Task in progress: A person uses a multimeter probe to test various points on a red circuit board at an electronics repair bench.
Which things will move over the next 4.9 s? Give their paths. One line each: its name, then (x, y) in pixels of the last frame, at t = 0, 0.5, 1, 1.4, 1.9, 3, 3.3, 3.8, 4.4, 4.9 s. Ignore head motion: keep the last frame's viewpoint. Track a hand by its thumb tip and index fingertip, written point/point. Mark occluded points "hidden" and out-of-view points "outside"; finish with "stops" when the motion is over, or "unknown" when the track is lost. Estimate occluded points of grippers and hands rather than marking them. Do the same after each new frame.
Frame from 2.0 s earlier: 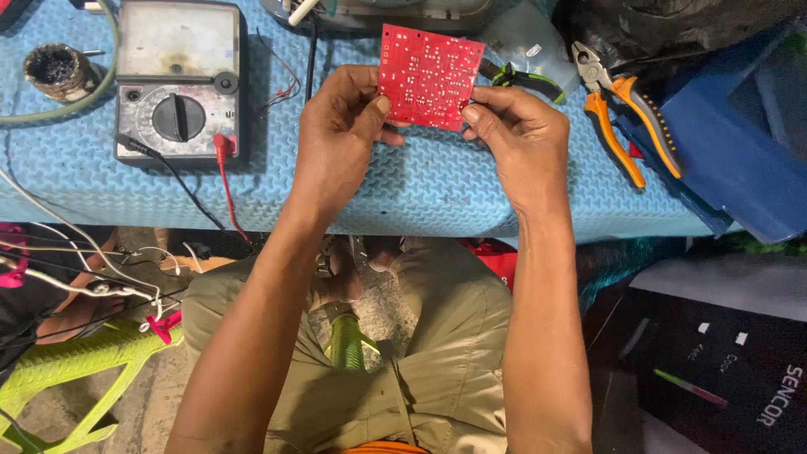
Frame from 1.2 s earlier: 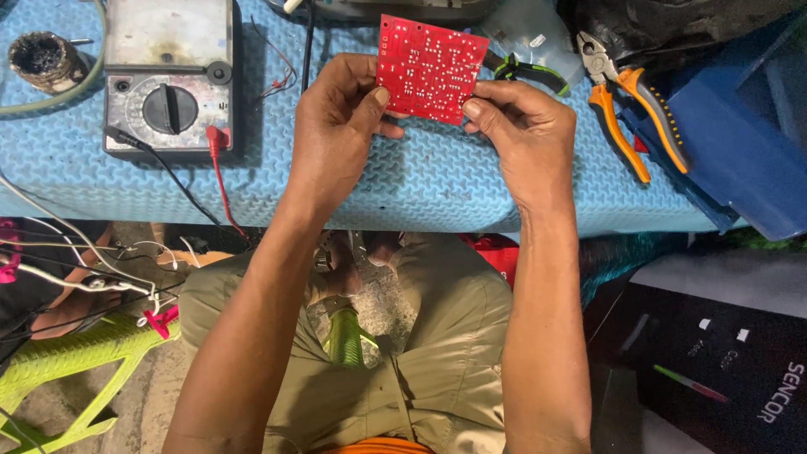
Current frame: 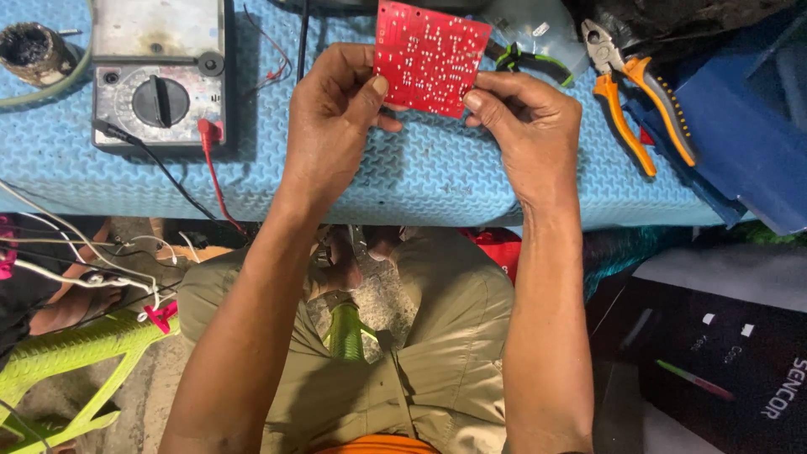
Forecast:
red circuit board: (430, 59) (431, 57) (416, 86) (406, 87) (394, 84) (394, 84) (394, 84) (394, 84) (394, 84) (406, 88)
red multimeter probe with lead: (218, 193) (218, 193) (218, 193) (218, 193) (259, 318) (571, 264) (370, 286) (376, 392) (510, 207) (487, 217)
black multimeter test lead: (180, 188) (180, 188) (180, 188) (180, 188) (295, 368) (200, 346) (161, 356) (265, 448) (171, 278) (285, 157)
left hand: (381, 80)/(389, 65) (381, 74)/(392, 64) (319, 217)/(315, 193) (249, 240)/(195, 225) (278, 295)/(301, 281) (198, 303)/(220, 316) (257, 336)/(239, 310) (370, 380)/(387, 328) (252, 185)/(294, 163) (316, 92)/(336, 77)
right hand: (468, 98)/(474, 80) (470, 90)/(476, 79) (468, 106)/(475, 91) (456, 107)/(463, 92) (414, 197)/(413, 198) (591, 276)/(573, 257) (435, 351)/(424, 342) (363, 396)/(351, 395) (502, 174)/(513, 164) (430, 119)/(463, 82)

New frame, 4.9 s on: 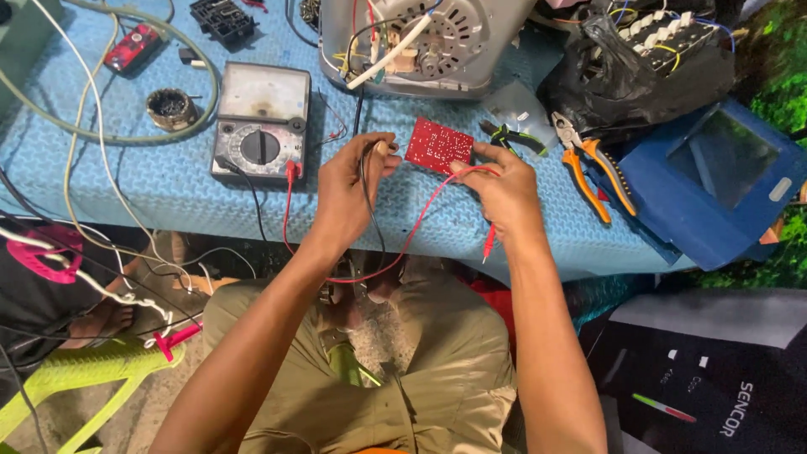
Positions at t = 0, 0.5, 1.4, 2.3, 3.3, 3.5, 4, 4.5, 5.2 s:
red circuit board: (439, 148) (443, 159) (450, 168) (444, 165) stops
black multimeter test lead: (366, 183) (380, 179) (384, 189) (377, 187) (374, 192) (373, 188) stops
left hand: (382, 147)/(392, 138) (409, 141)/(414, 136) (413, 146)/(417, 141) (410, 156)/(410, 146) stops
right hand: (449, 170)/(472, 147) (459, 179)/(477, 151) (464, 180)/(476, 162) (467, 180)/(478, 168) (465, 181)/(475, 171) stops

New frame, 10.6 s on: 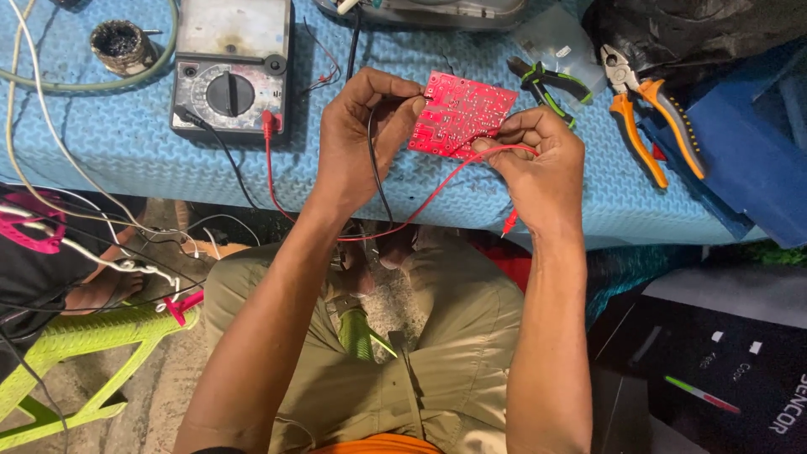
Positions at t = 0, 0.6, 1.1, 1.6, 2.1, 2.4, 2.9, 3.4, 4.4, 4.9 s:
red circuit board: (462, 115) (461, 115) (461, 115) (461, 114) (462, 110) (463, 112) (463, 112) (466, 113) (472, 109) (475, 105)
right hand: (478, 144)/(502, 135) (477, 145)/(501, 134) (478, 144)/(502, 134) (480, 145)/(501, 133) (481, 143)/(506, 120) (481, 142)/(506, 105) (481, 144)/(505, 109) (480, 142)/(501, 102) (508, 144)/(511, 117) (517, 148)/(513, 118)

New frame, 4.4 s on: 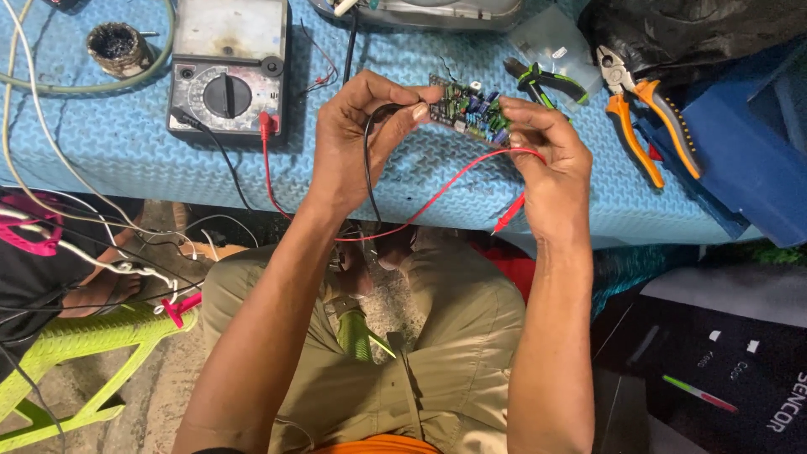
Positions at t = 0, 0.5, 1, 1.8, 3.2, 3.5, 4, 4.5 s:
red circuit board: (469, 111) (472, 107) (477, 109) (479, 113) (471, 127) (469, 128) (470, 133) (472, 136)
black multimeter test lead: (366, 149) (371, 152) (372, 157) (373, 164) (371, 162) (373, 159) stops
left hand: (421, 114)/(410, 108) (424, 118)/(414, 112) (420, 123)/(418, 117) (429, 132)/(419, 127) (427, 123)/(412, 119) (426, 120)/(413, 113) (429, 121)/(423, 104) (429, 120)/(417, 111)
right hand: (506, 146)/(508, 119) (515, 149)/(510, 120) (516, 154)/(515, 120) (515, 155)/(513, 145) (512, 134)/(508, 114) (511, 133)/(503, 132) stops

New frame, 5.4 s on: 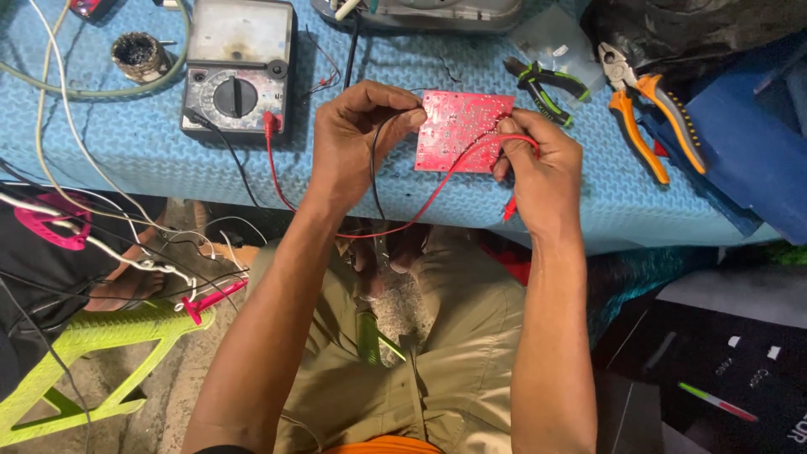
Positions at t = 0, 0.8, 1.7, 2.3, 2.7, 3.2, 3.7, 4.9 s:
left hand: (423, 120)/(412, 110) (421, 117)/(412, 106) (418, 117)/(411, 102) (418, 114)/(412, 98) (420, 110)/(415, 93) (417, 109)/(413, 93) (412, 114)/(410, 98) (422, 121)/(422, 103)
right hand: (504, 127)/(495, 124) (502, 127)/(494, 119) (499, 126)/(491, 120) (499, 127)/(490, 115) (502, 124)/(494, 116) (496, 119)/(489, 114) (489, 121)/(481, 127) (487, 126)/(488, 126)

